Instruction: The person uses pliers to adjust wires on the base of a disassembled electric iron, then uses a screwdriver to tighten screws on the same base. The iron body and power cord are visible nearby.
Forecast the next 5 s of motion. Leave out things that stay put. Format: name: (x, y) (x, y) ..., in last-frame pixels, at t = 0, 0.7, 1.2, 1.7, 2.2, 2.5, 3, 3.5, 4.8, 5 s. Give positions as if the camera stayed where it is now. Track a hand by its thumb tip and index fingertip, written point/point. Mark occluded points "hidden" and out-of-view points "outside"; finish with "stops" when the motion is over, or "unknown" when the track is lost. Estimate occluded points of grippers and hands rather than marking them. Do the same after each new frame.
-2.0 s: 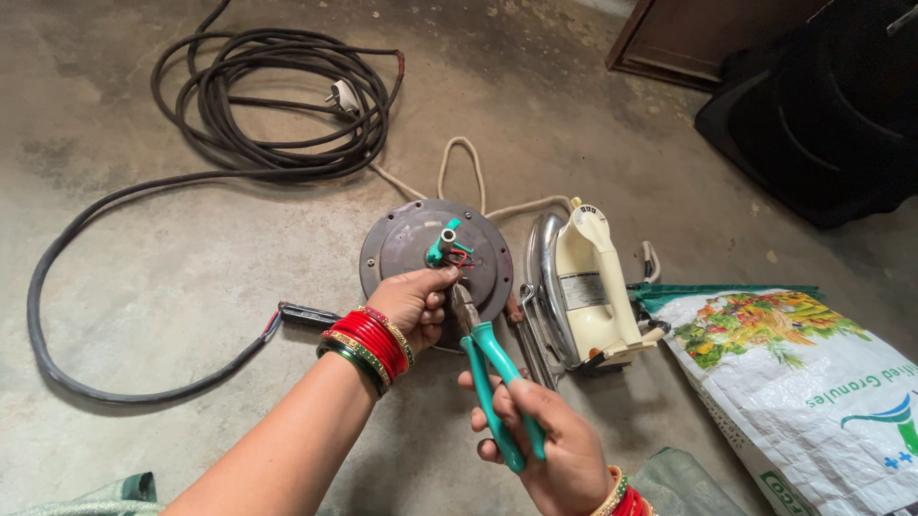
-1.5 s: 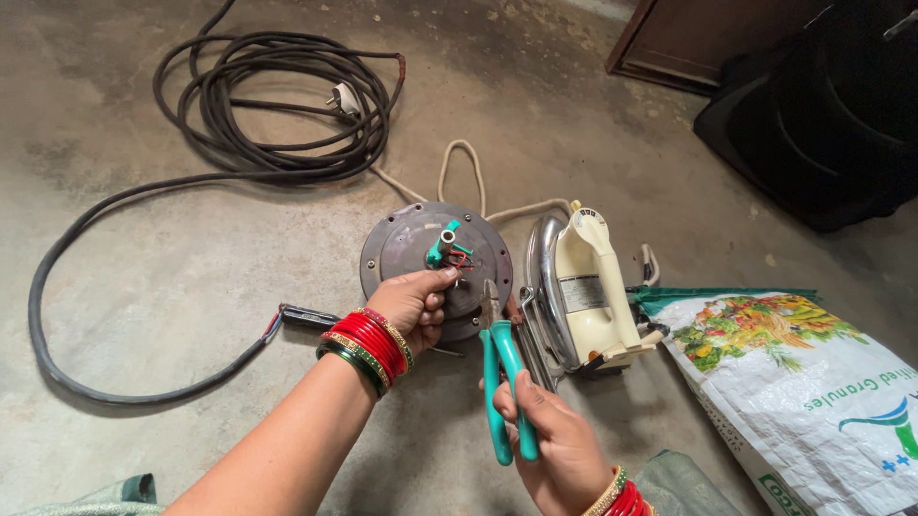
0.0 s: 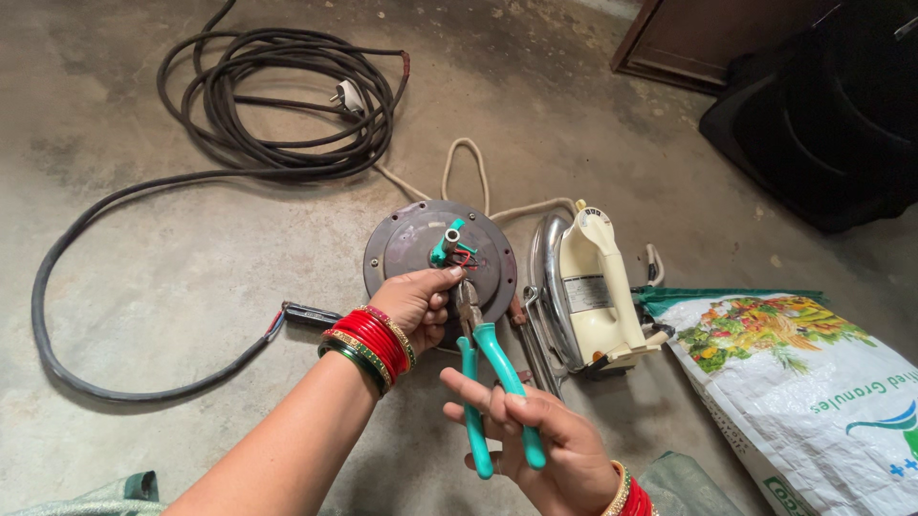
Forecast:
right hand: (520, 395)/(502, 420) (513, 389)/(499, 413) (513, 388)/(504, 416) (513, 385)/(505, 410) (517, 378)/(479, 373) (512, 370)/(492, 380) (476, 341)/(468, 359) (476, 360)/(475, 377) (507, 345)/(516, 382) (487, 367)/(489, 400)

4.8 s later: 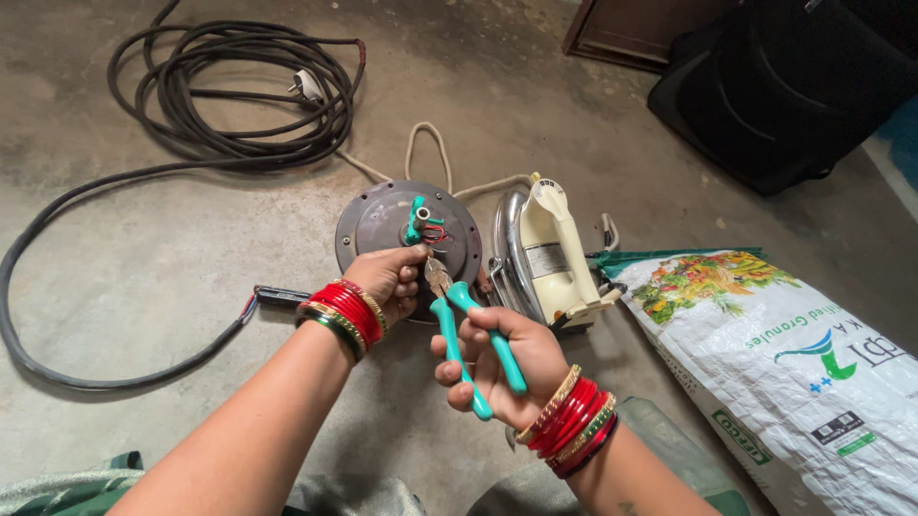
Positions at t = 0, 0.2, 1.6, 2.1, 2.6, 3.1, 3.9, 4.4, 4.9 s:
pliers with teal handles: (463, 327) (461, 334) (461, 339) (476, 357) (459, 336) (458, 334) (460, 336) (467, 332) (457, 360)
left hand: (424, 242)/(420, 256) (420, 243)/(427, 255) (422, 250)/(416, 269) (408, 242)/(407, 256) (413, 243)/(399, 264) stops
right hand: (479, 309)/(489, 341) (462, 333)/(466, 361) (457, 364)/(485, 376) (493, 346)/(491, 386) (488, 316)/(492, 362) (482, 310)/(488, 355) (477, 323)/(467, 353) (456, 352)/(472, 382) (452, 371)/(464, 396)

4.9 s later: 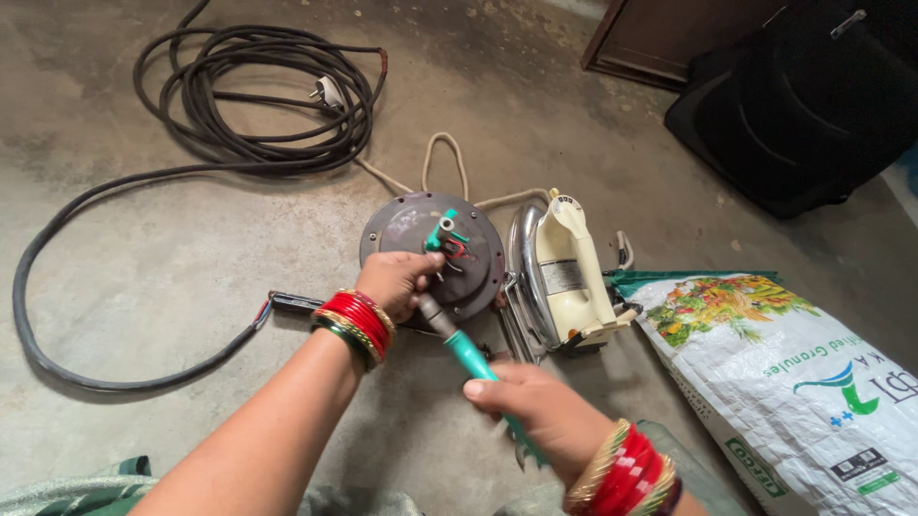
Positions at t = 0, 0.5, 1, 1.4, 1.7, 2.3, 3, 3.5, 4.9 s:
pliers with teal handles: (479, 373) (512, 369) (518, 349) (520, 339) (509, 334) (493, 340) (490, 343) (480, 342) (478, 343)
left hand: (436, 257)/(424, 276) (432, 257)/(422, 273) (420, 263)/(416, 278) (423, 289)/(398, 268) (413, 291)/(396, 249) (434, 257)/(438, 267) (439, 249)/(438, 263) (434, 253)/(434, 260) (435, 258)/(436, 270)
right hand: (474, 384)/(485, 409) (524, 348)/(515, 384) (526, 328)/(526, 363) (529, 319)/(503, 336) (517, 328)/(502, 354) (512, 321)/(502, 362) (499, 335)/(496, 358) (499, 335)/(472, 348) (510, 326)/(496, 358)

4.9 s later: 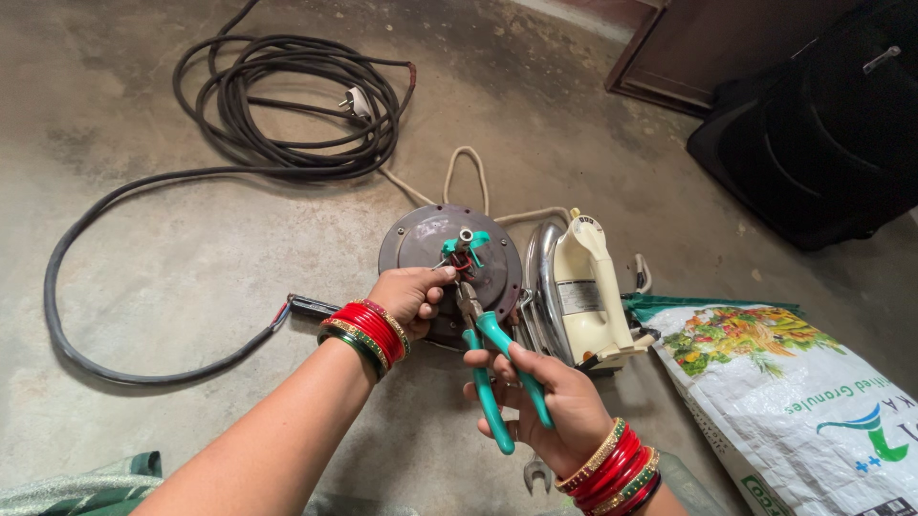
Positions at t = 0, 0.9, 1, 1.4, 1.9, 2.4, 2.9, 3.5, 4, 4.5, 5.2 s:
pliers with teal handles: (489, 358) (488, 357) (488, 357) (487, 356) (487, 357) (487, 356) (481, 359) (480, 359) (485, 362) (480, 363) (475, 371)
right hand: (522, 342)/(507, 375) (512, 345)/(502, 370) (513, 344)/(502, 372) (512, 343)/(501, 371) (513, 342)/(500, 366) (504, 339)/(492, 365) (491, 333)/(473, 363) (466, 394)/(489, 389) (474, 393)/(498, 401) (500, 342)/(506, 376) (474, 362)/(466, 386)

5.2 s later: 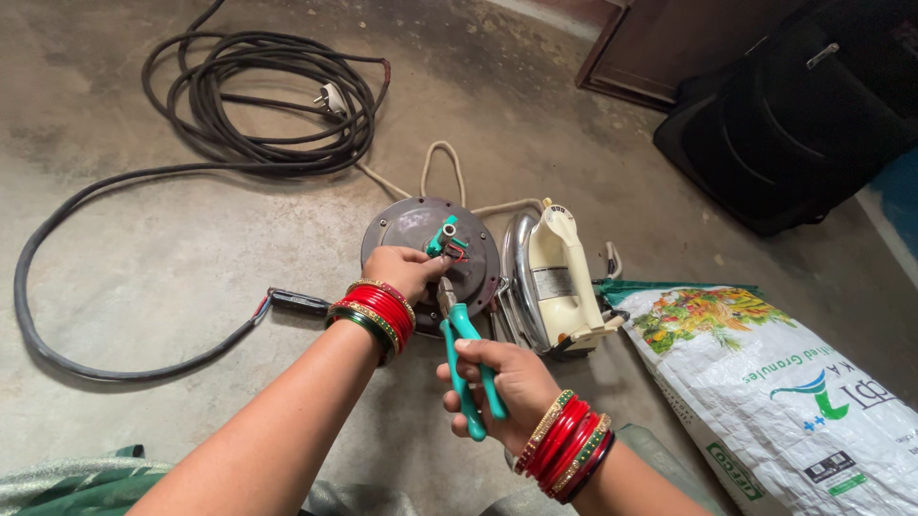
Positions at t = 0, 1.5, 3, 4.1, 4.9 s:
pliers with teal handles: (465, 351) (481, 341) (475, 348) (472, 347) (477, 337)
right hand: (464, 342)/(457, 366) (467, 342)/(469, 372) (495, 338)/(471, 350) (475, 342)/(479, 376) (500, 322)/(502, 357)

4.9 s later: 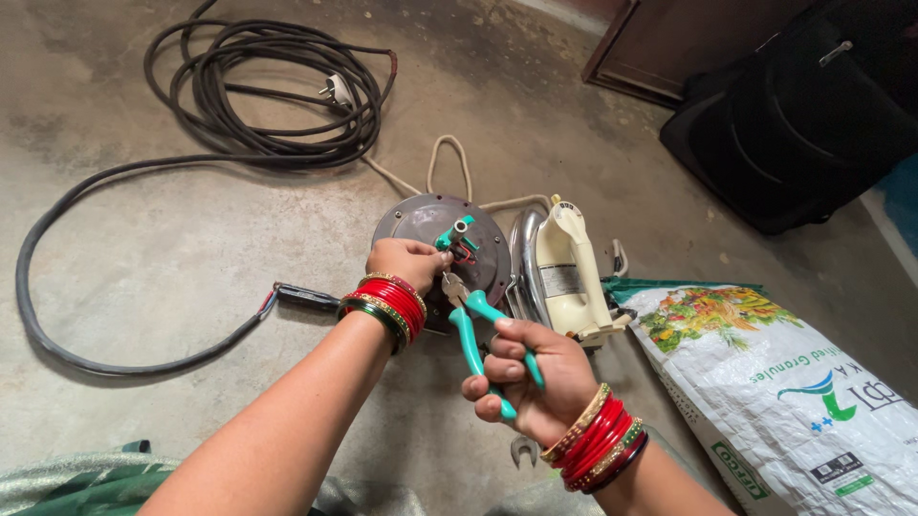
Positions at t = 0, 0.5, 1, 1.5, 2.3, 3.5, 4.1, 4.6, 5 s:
pliers with teal handles: (482, 335) (478, 344) (479, 354) (483, 354) (479, 348) (484, 342) (482, 350) stops
right hand: (505, 321)/(507, 357) (481, 347)/(495, 388) (505, 339)/(516, 380) (498, 342)/(507, 379) (494, 339)/(503, 376) (478, 362)/(497, 395) (512, 331)/(515, 381) (503, 341)/(507, 386) (496, 341)/(503, 386)

